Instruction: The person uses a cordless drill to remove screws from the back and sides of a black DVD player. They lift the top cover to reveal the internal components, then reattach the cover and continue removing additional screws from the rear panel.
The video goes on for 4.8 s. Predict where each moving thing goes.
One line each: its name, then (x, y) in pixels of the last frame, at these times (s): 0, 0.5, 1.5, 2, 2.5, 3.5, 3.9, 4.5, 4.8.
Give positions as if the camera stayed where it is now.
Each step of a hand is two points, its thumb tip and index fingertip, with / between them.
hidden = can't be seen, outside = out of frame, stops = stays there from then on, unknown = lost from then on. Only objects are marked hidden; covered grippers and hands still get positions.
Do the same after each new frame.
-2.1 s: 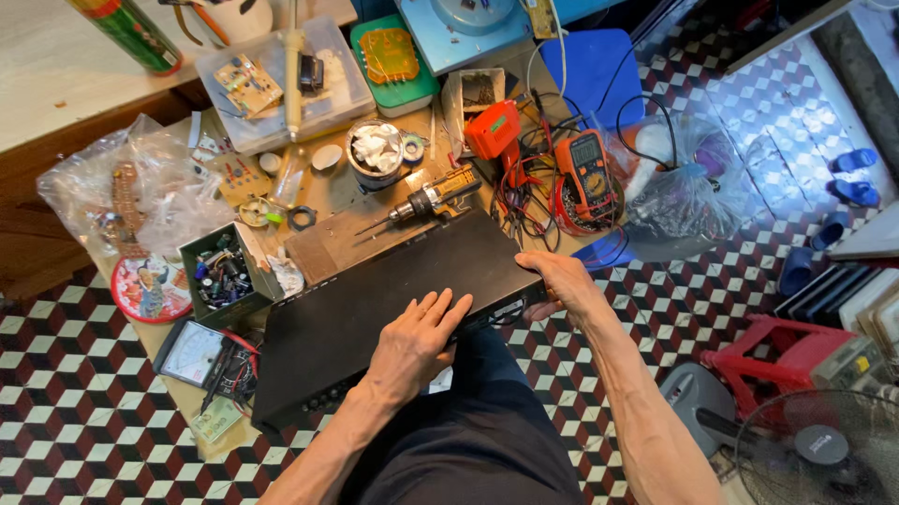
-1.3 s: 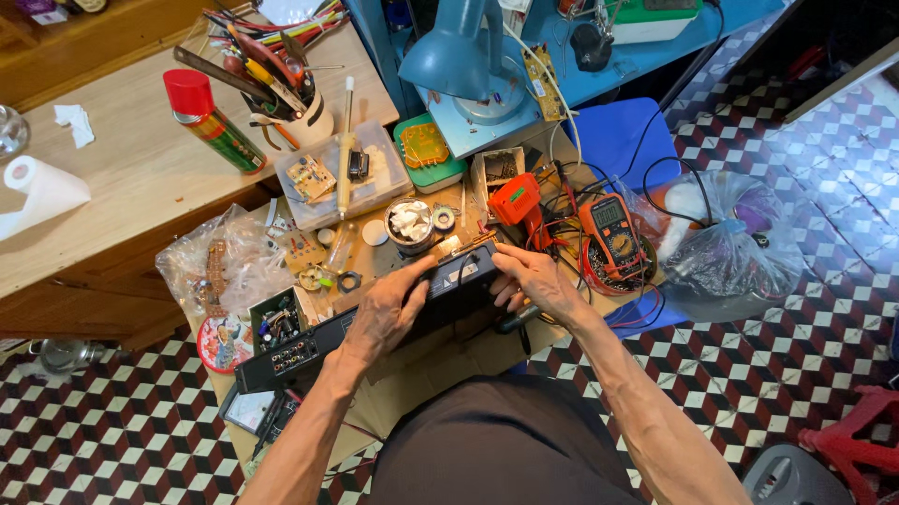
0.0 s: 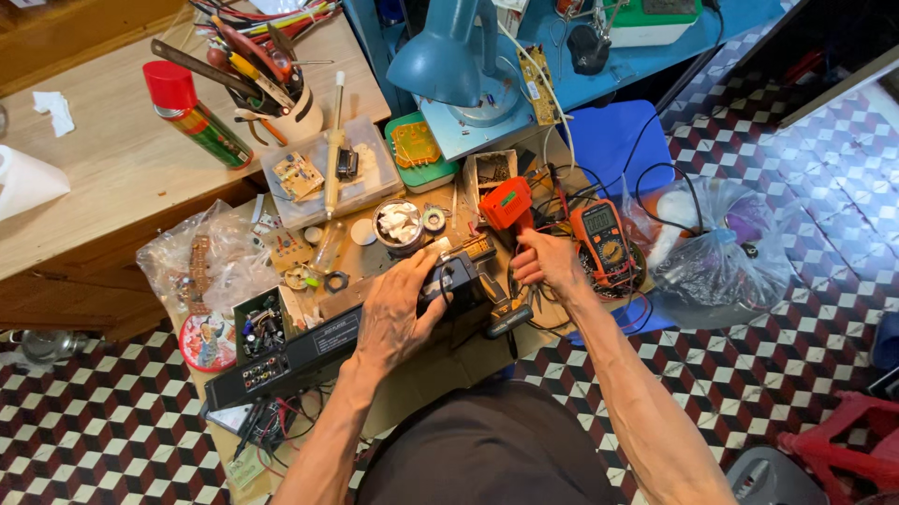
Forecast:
black DVD player: (341, 341) (358, 358) (336, 353) (333, 347) (334, 349) (335, 349) (334, 349) (332, 350) (327, 364)
yellow and black cordless drill: (480, 260) (463, 265) (495, 237) (487, 245) (510, 243) (514, 296) (511, 291) (398, 245) (400, 269)
left hand: (442, 297)/(430, 254) (445, 365)/(445, 320) (383, 288)/(365, 271) (381, 275)/(389, 274) (414, 278)/(405, 285) (417, 274)/(406, 284) (416, 273)/(408, 283) (446, 303)/(440, 296) (469, 323)/(456, 320)
right hand: (527, 232)/(518, 245) (477, 300)/(498, 285) (521, 290)/(533, 273) (518, 297)/(534, 285) (551, 281)/(551, 264) (564, 337)/(575, 308) (563, 339)/(571, 303) (502, 294)/(466, 266) (497, 302)/(478, 268)

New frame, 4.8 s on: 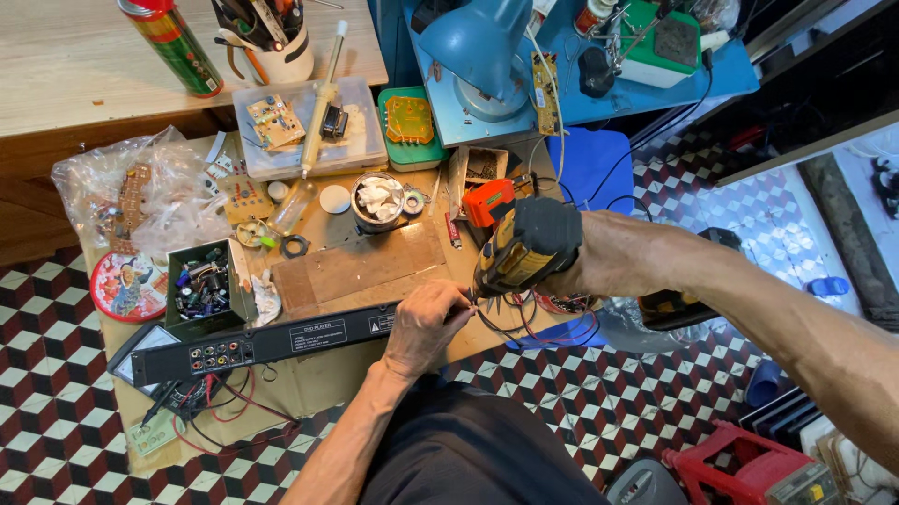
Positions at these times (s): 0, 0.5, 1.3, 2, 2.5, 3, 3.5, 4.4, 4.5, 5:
black DVD player: (302, 338) (303, 339) (300, 333) (407, 321) (407, 321) (407, 321) (407, 321) (322, 340) (308, 341) (346, 360)
yellow and black cordless drill: (531, 248) (540, 277) (651, 322) (598, 253) (594, 259) (532, 271) (483, 271) stops
left hand: (470, 312)/(458, 307) (469, 312)/(460, 312) (466, 302)/(451, 305) (459, 122)/(451, 122) (450, 126)/(448, 130) (380, 255)/(372, 245) (501, 414)/(511, 387) (159, 379)/(149, 360) (127, 375)/(122, 359) (137, 396)/(182, 380)
right hand: (536, 296)/(512, 258) (559, 325)/(563, 292) (614, 345)/(616, 323) (573, 272)/(566, 266) (576, 280)/(569, 269) (519, 287)/(510, 285) (491, 303)/(494, 297) (463, 295)/(460, 287) (462, 293)/(459, 283) (484, 308)/(472, 314)

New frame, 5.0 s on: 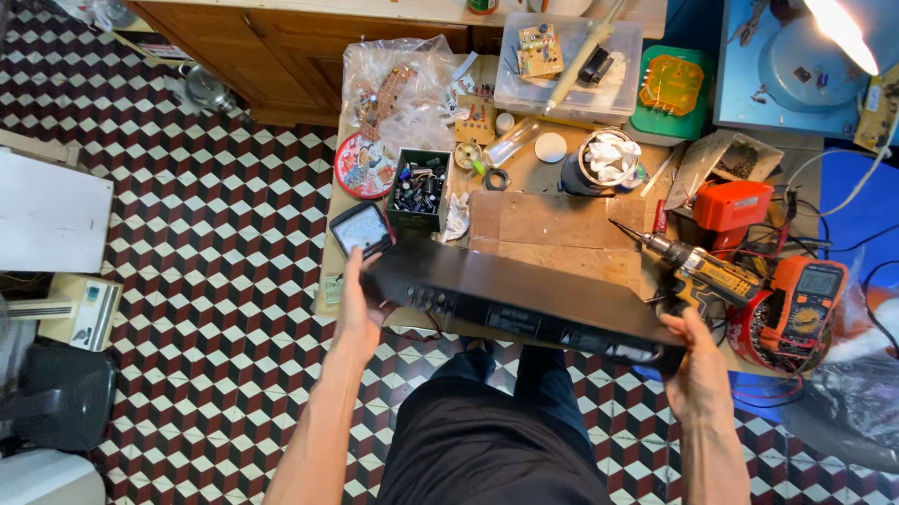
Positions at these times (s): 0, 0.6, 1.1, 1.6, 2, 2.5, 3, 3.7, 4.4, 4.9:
black DVD player: (523, 302) (518, 332) (559, 299) (595, 278) stops
left hand: (359, 253)/(385, 255) (389, 325)/(396, 316) (430, 302)/(435, 277) (492, 266)/(483, 256) (489, 236)/(478, 253) (492, 234)/(473, 254) (495, 227)/(479, 250) stops
right hand: (686, 314)/(664, 314) (645, 367)/(633, 362) (699, 346)/(686, 331) (725, 312)/(714, 311) (725, 320)/(717, 322) (722, 317)/(721, 330) (722, 314)/(723, 329) (730, 310)/(728, 325) (742, 305)/(732, 318) (745, 306)/(733, 319)

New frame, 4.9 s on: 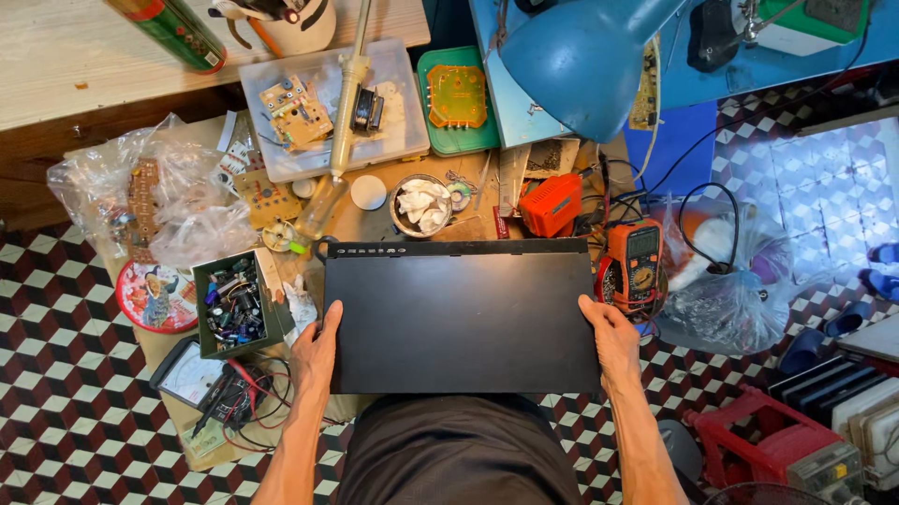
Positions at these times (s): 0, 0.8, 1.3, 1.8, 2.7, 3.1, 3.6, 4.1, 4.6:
black DVD player: (459, 317) (458, 316) (459, 317) (458, 318) (470, 324) (459, 322) (450, 333) stops
left hand: (337, 306)/(330, 324) (335, 304)/(326, 322) (334, 306)/(332, 326) (334, 308)/(326, 325) (336, 289)/(333, 305) (336, 288)/(330, 301) (335, 288)/(333, 297) (339, 287)/(330, 297) (344, 288)/(330, 300)
right hand: (586, 301)/(581, 308) (585, 303)/(580, 310) (588, 303)/(581, 307) (585, 305)/(579, 309) (585, 301)/(576, 304) (482, 266)/(493, 243) (428, 270)/(437, 245) (426, 247)/(438, 253) (425, 252)/(443, 257)

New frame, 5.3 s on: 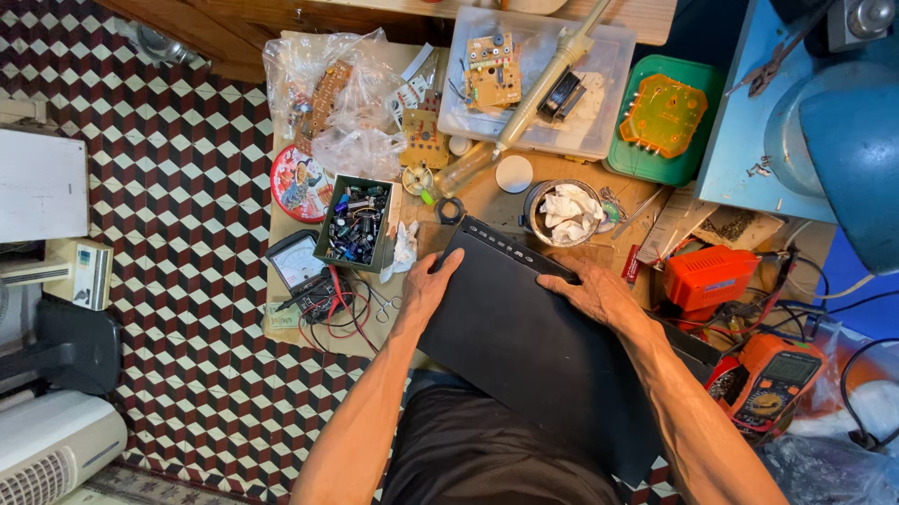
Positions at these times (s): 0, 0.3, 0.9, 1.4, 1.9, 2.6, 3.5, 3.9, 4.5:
black DVD player: (541, 351) (543, 350) (576, 352) (580, 343) (563, 334) (555, 338) (544, 322) (572, 278) (446, 287)
left hand: (459, 255)/(445, 260) (471, 259)/(461, 249) (547, 284)/(518, 248) (538, 261)/(513, 234) (537, 244)/(502, 237) (480, 227)/(465, 223) (461, 327)/(452, 296) (465, 267)/(466, 208) (352, 164)/(374, 162)
right hand: (543, 280)/(560, 263) (576, 290)/(579, 263) (647, 327)/(647, 288) (635, 318)/(635, 282) (607, 300)/(614, 255) (579, 275)/(583, 244) (581, 262)/(592, 221) (663, 174)/(646, 157) (560, 236)/(548, 220)

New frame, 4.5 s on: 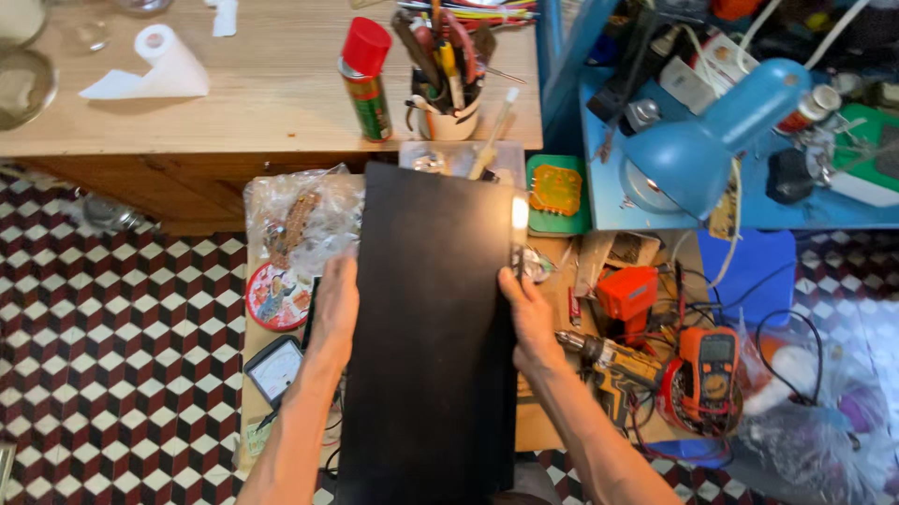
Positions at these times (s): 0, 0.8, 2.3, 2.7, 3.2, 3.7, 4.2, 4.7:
black DVD player: (433, 337) (494, 350) (517, 337) (519, 337) (510, 338) stops
left hand: (346, 256)/(357, 258) (475, 278)/(453, 263) (477, 386)/(456, 345) (458, 366)/(443, 342) (437, 346)/(425, 339) (446, 324)/(434, 332) (447, 321)/(434, 334) (449, 310)/(431, 329)
right hand: (505, 273)/(494, 269) (571, 301)/(556, 310) (561, 432)/(555, 407) (564, 432)/(560, 406) (565, 434)/(560, 408) (563, 434)/(559, 407) (566, 430)/(561, 405) (570, 430)/(564, 403)

